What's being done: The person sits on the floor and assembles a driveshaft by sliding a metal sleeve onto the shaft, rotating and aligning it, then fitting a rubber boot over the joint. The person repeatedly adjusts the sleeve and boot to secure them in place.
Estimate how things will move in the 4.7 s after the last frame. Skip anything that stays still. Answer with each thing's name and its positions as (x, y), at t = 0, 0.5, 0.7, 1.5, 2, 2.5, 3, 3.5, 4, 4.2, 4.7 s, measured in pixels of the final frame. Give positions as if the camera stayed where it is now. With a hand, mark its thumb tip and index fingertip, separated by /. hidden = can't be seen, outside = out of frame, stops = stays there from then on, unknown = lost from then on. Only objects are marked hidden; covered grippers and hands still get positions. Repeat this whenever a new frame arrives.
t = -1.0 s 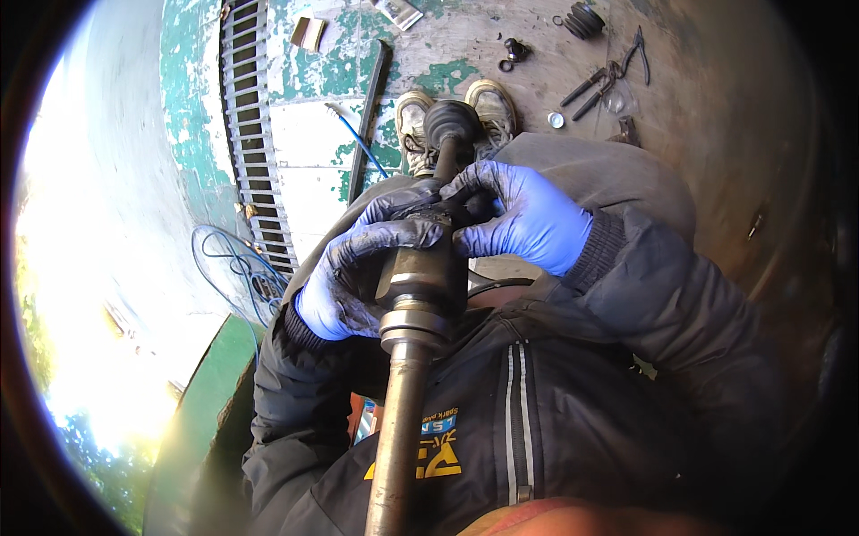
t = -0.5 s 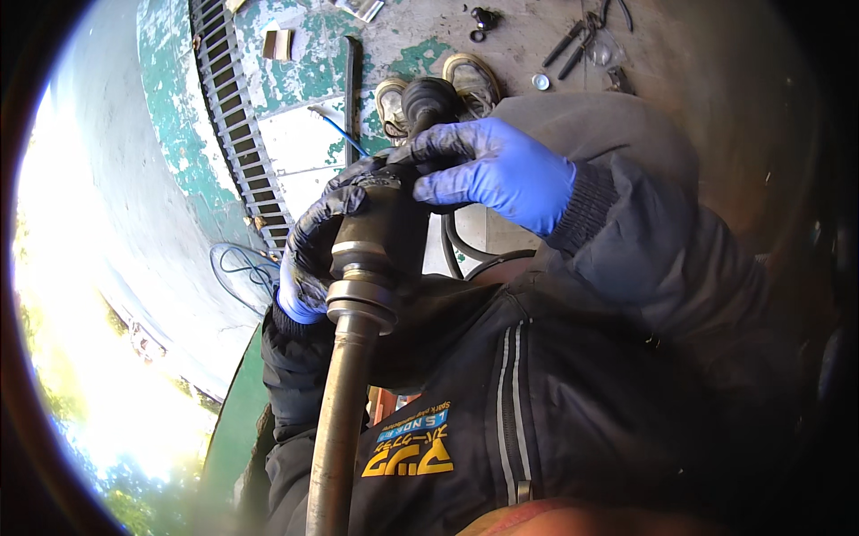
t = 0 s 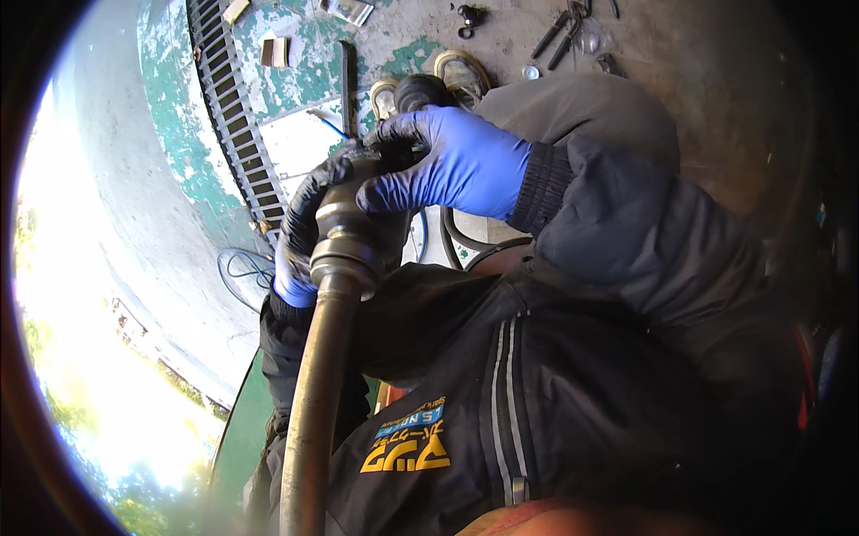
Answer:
metal driveshaft with joint housing and rubber boots: (360, 221) (360, 230) (353, 228) (340, 172) (350, 167) (338, 160) (349, 147) (357, 156) (356, 160) (363, 157) (352, 178)
left hand: (360, 232)/(358, 187) (377, 218)/(374, 192) (372, 211)/(368, 191) (326, 162)/(323, 150) (412, 202)/(414, 174) (366, 176)/(375, 144) (387, 166)/(380, 129) (395, 173)/(389, 142) (421, 176)/(361, 101) (423, 178)/(366, 106) (429, 206)/(356, 120)
right hand: (364, 207)/(362, 158) (367, 210)/(374, 170) (363, 200)/(369, 172) (418, 153)/(374, 134) (386, 148)/(367, 119) (388, 145)/(374, 131) (382, 145)/(373, 153) (390, 139)/(372, 151) (351, 224)/(338, 181) (411, 220)/(357, 174) (356, 238)/(358, 218)

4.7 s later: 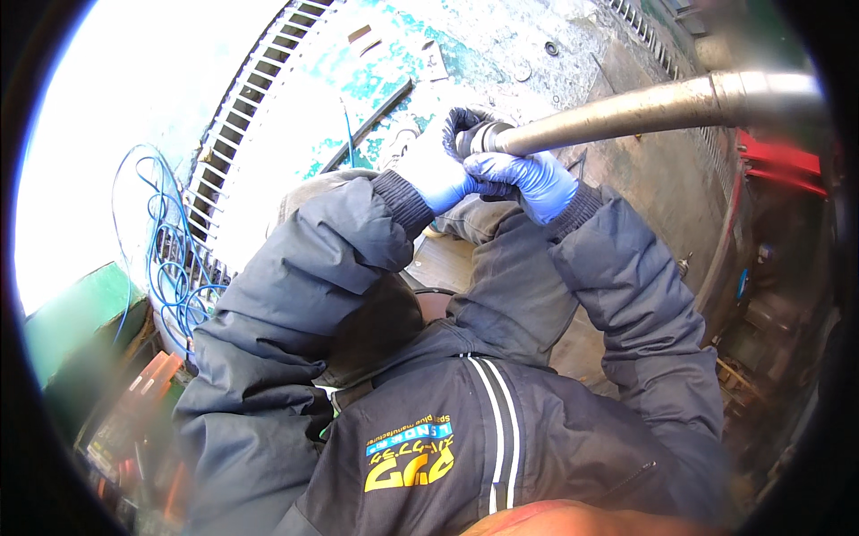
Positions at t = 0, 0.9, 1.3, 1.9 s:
left hand: (510, 188)/(480, 121) (444, 155)/(442, 131) (458, 164)/(449, 140) (465, 167)/(462, 148)
right hand: (469, 169)/(473, 161) (494, 156)/(499, 147) (499, 150)/(487, 123) (498, 150)/(498, 133)

